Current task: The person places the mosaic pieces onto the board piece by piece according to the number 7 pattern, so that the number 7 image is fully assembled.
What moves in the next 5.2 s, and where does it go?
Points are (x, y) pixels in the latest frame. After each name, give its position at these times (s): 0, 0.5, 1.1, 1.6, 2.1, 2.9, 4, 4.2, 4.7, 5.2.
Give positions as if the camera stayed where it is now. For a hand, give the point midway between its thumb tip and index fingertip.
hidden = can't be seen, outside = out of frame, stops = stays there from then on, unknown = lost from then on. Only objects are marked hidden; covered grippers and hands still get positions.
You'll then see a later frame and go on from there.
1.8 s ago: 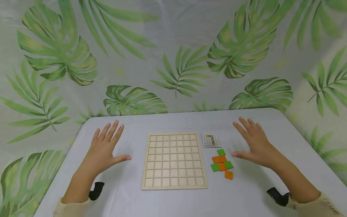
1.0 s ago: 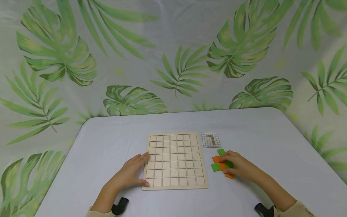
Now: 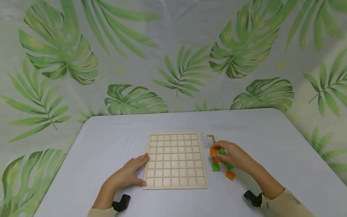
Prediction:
orange square tile: (214, 151) (201, 147) (173, 141) (169, 143) stops
green square tile: (216, 167) (216, 167) (216, 167) (216, 167) (216, 167) (216, 167) (182, 136) (180, 140) (176, 143) (176, 143)
right hand: (214, 152) (200, 147) (175, 141) (170, 144) (184, 138) (216, 168) (184, 136) (182, 139) (178, 143) (192, 139)

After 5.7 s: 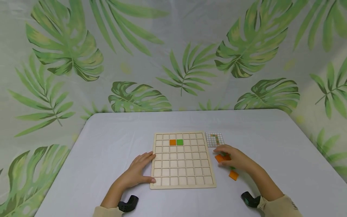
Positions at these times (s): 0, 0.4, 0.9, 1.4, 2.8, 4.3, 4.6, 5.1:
orange square tile: (220, 159) (219, 158) (210, 141) (190, 136) (187, 142) stops
green square tile: (225, 154) (225, 154) (225, 154) (225, 154) (225, 154) (197, 146) (191, 148) (187, 148)
right hand: (217, 157) (219, 158) (210, 141) (191, 136) (221, 143) (200, 146) (193, 147) (191, 147)

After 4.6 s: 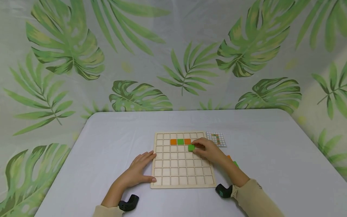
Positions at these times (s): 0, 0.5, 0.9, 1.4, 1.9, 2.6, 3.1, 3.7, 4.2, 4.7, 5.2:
orange square tile: (229, 158) (229, 158) (229, 158) (229, 158) (226, 156) (198, 151) (189, 154) stops
green square tile: (236, 164) (236, 164) (236, 164) (236, 164) (236, 164) (236, 164) (236, 164) (236, 164) (236, 164) (234, 164) (224, 155)
right hand: (194, 147) (192, 147) (206, 143) (226, 155) (225, 155) (199, 151) (190, 154) (202, 150) (230, 159) (235, 164) (225, 154)

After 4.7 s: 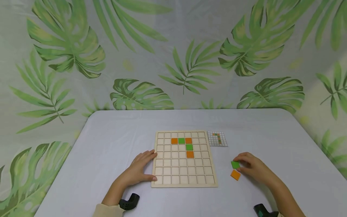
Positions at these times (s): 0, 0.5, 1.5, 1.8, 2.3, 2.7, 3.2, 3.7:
green square tile: (235, 165) (225, 155) (191, 162) stops
orange square tile: (235, 175) (235, 175) (235, 175) (235, 175) (235, 175) (235, 175) (235, 173) (215, 163)
right hand: (236, 164) (226, 155) (193, 162) (194, 160) (223, 160) (233, 171) (235, 172) (217, 163)

